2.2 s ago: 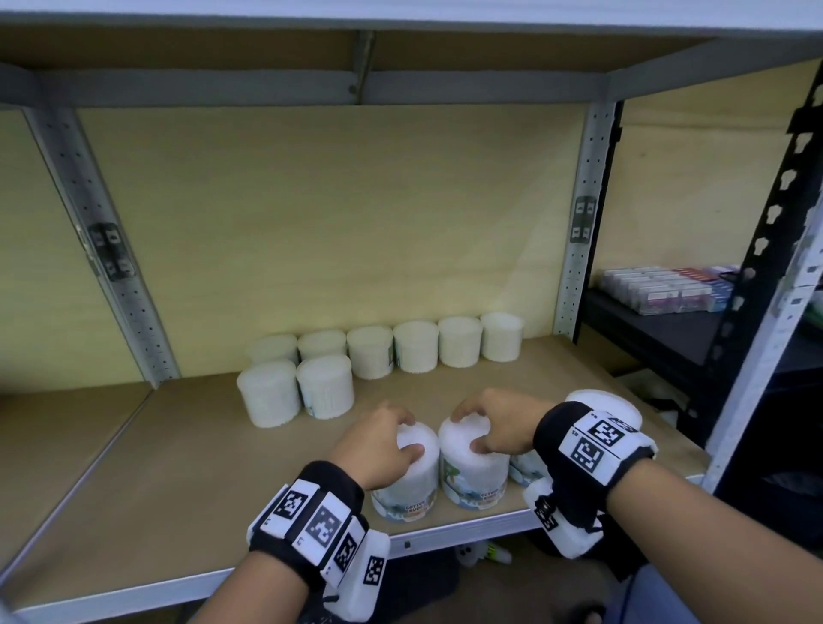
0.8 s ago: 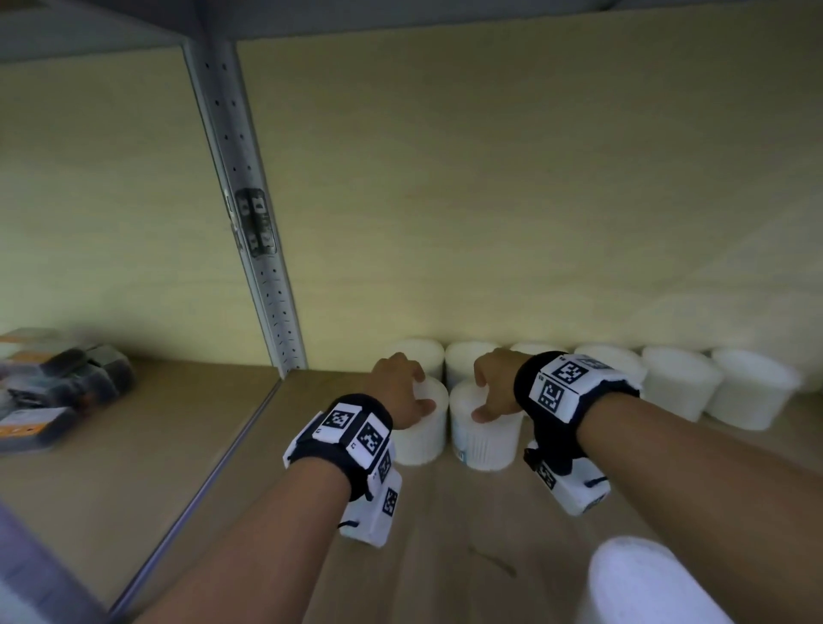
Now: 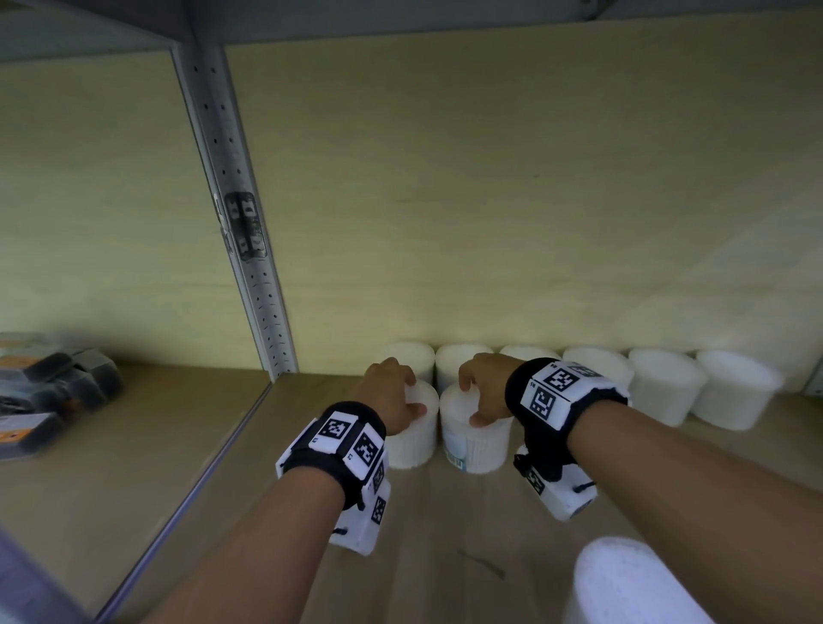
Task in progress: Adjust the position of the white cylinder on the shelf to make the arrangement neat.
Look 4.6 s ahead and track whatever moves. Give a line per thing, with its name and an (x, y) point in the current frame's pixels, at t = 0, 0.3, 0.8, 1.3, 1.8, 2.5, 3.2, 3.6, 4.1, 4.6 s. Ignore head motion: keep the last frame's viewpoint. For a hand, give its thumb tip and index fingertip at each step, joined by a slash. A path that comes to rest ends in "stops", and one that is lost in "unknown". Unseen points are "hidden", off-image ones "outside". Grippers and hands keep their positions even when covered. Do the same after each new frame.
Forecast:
left hand: (424, 401)/(413, 375) (424, 401)/(412, 376) (424, 402)/(412, 376) (424, 402)/(412, 376) (424, 403)/(412, 377) (423, 402)/(412, 376) (406, 411)/(424, 380) (429, 402)/(411, 379) (399, 416)/(428, 388) (426, 404)/(409, 378)
right hand: (467, 417)/(471, 385) (484, 411)/(458, 383) (452, 415)/(471, 381) (469, 420)/(455, 381) (457, 422)/(466, 381) (458, 420)/(468, 380) (461, 423)/(462, 379) (458, 422)/(468, 383) stops

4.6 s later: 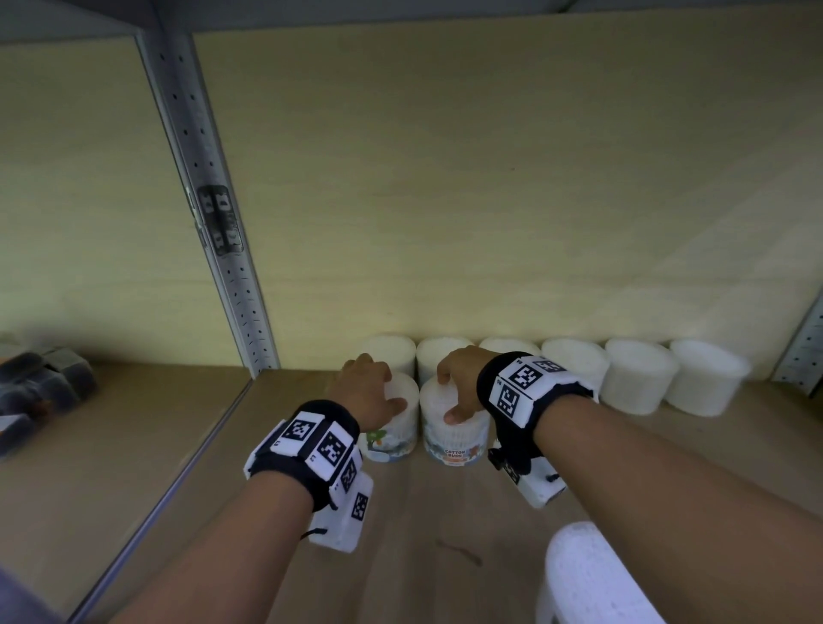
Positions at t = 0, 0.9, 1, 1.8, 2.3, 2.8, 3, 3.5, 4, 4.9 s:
white cylindrical tub with label: (390, 422) (388, 423) (387, 422) (376, 454) (350, 571) outside outside outside outside hidden
white cylindrical tub with label: (454, 423) (454, 423) (454, 424) (447, 457) (453, 574) outside outside outside (488, 623) hidden
left hand: (406, 397)/(389, 372) (403, 399)/(395, 371) (400, 401)/(396, 372) (392, 433)/(392, 397) (369, 537)/(375, 483) (396, 596)/(400, 532) (397, 593)/(403, 530) (407, 562)/(414, 501) (608, 399)/(592, 361) (672, 357)/(645, 337)
right hand: (437, 410)/(445, 372) (437, 411)/(447, 376) (436, 412)/(448, 377) (444, 444)/(435, 404) (435, 571)/(434, 486) outside/(460, 538) outside/(461, 540) (483, 591)/(471, 506) (726, 386)/(715, 363) (717, 361)/(723, 347)

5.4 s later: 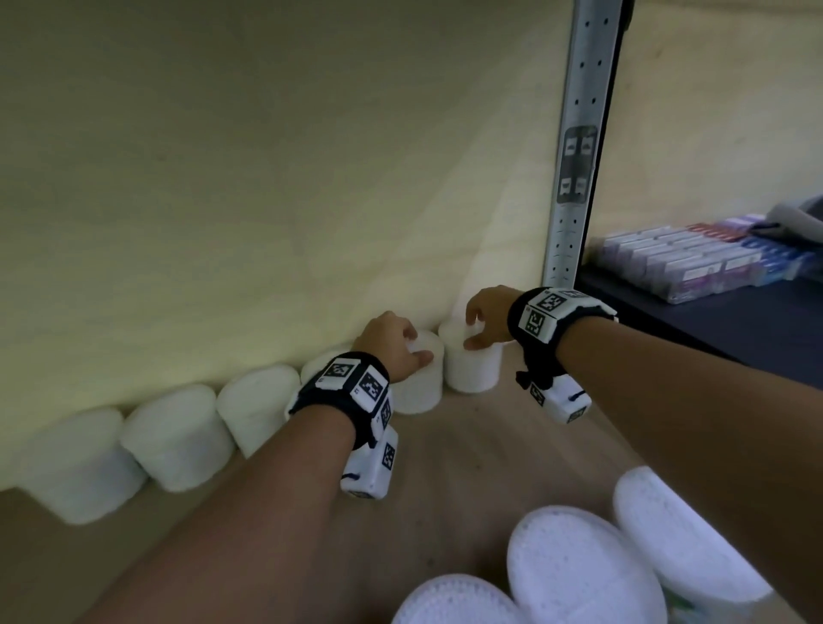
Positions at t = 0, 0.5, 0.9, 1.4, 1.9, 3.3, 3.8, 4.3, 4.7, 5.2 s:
left hand: (431, 352)/(410, 335) (431, 352)/(411, 334) (431, 352)/(411, 334) (432, 351)/(413, 336) (431, 351)/(414, 336) (431, 350)/(415, 337) (430, 350)/(414, 335) (426, 355)/(419, 334) (414, 331)/(405, 313) (415, 354)/(418, 330)
right hand: (461, 344)/(473, 320) (486, 341)/(465, 323) (459, 343)/(480, 318) (477, 335)/(462, 310) (461, 341)/(472, 317) (452, 326)/(474, 308) (463, 344)/(464, 315) stops

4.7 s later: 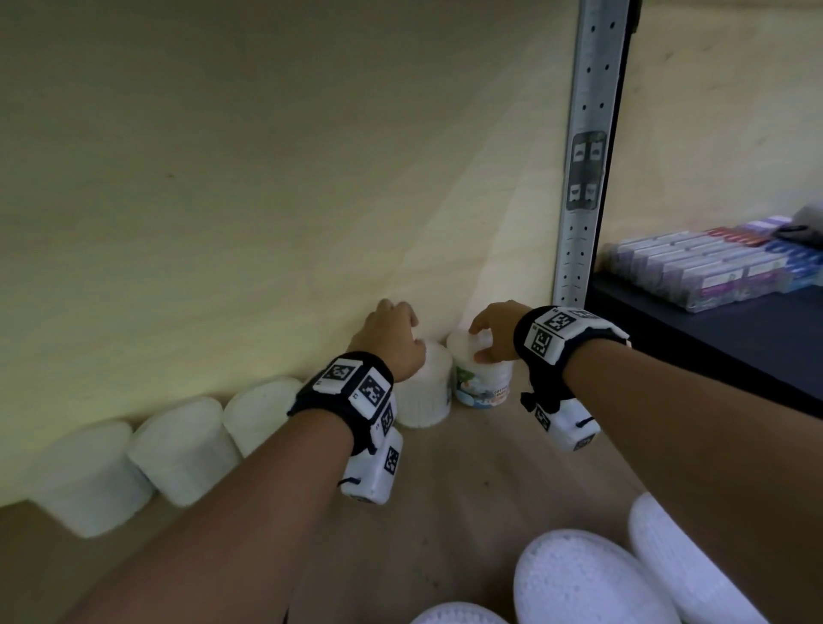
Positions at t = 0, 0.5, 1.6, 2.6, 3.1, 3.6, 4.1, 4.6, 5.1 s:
white cylindrical tub with label: (482, 371) (482, 371) (481, 370) (523, 416) (554, 447) (600, 475) hidden hidden hidden
white cylindrical tub with label: (423, 389) (421, 388) (423, 388) (455, 432) (526, 486) (494, 527) stops
white cylindrical tub with label: (330, 390) (330, 390) (330, 390) (330, 390) (330, 390) (330, 390) (330, 390) (333, 414) (335, 413)
white cylindrical tub with label: (261, 413) (261, 413) (261, 413) (261, 413) (261, 413) (261, 413) (261, 413) (275, 435) (275, 433)
left hand: (420, 343)/(412, 324) (422, 366)/(425, 341) (423, 350)/(418, 333) (474, 408)/(449, 395) (553, 516)/(515, 474) (437, 445)/(422, 429) (257, 408)/(252, 389) (283, 409)/(271, 380) (284, 408)/(273, 379)
right hand: (470, 356)/(473, 327) (471, 355)/(473, 326) (470, 355)/(473, 325) (517, 398)/(511, 360) (552, 481)/(536, 410) (542, 415)/(539, 382) (350, 381)/(363, 359) (316, 399)/(342, 367) (319, 397)/(340, 365)

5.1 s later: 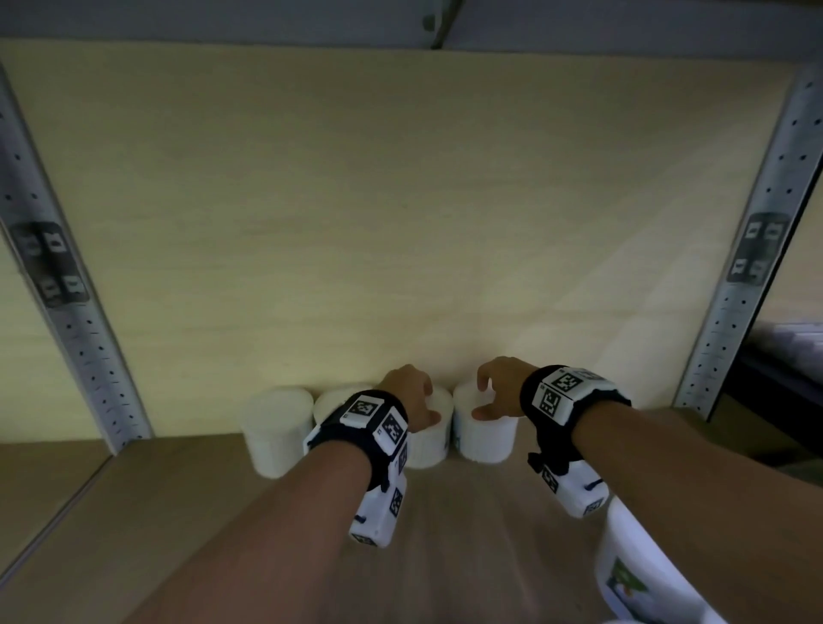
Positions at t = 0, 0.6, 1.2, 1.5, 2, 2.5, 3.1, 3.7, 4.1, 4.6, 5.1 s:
left hand: (440, 411)/(425, 383) (440, 410)/(426, 383) (439, 414)/(426, 386) (439, 414)/(427, 386) (438, 414)/(427, 387) (438, 415)/(427, 388) (437, 416)/(427, 389) (437, 414)/(429, 388) (424, 419)/(437, 394) (445, 406)/(421, 384) (422, 415)/(436, 387)

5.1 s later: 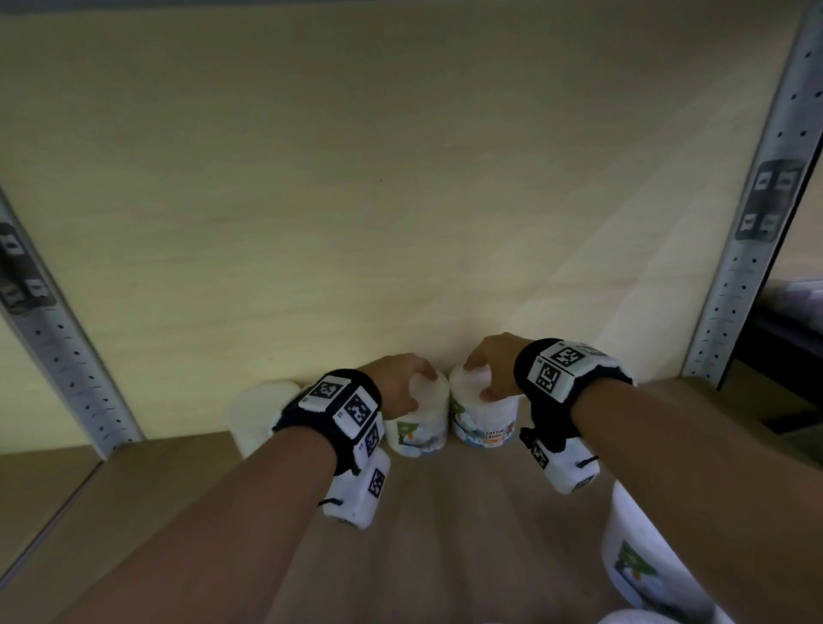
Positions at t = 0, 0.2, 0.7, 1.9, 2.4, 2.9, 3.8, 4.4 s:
white cylindrical tub with label: (484, 409) (483, 409) (484, 409) (532, 517) (552, 539) (557, 542) (582, 559) (582, 559)
white cylindrical tub with label: (417, 417) (416, 417) (420, 418) (444, 535) (460, 559) (460, 565) stops
white cylindrical tub with label: (327, 400) (327, 400) (327, 400) (327, 400) (327, 400) (327, 400) (327, 400) (337, 425)
white cylindrical tub with label: (259, 414) (259, 414) (259, 414) (259, 414) (259, 414) (259, 414) (259, 414) (269, 436)
left hand: (415, 401)/(430, 371) (415, 382)/(426, 360) (429, 394)/(415, 363) (462, 533)/(462, 461) (477, 585)/(479, 499) (481, 600)/(481, 514) (289, 426)/(289, 388) (283, 407)/(283, 380)
right hand: (477, 391)/(468, 358) (477, 393)/(467, 358) (477, 393)/(468, 359) (523, 522)/(513, 448) (562, 567)/(533, 482) (568, 584)/(534, 495) (374, 415)/(381, 390) (322, 410)/(341, 380)

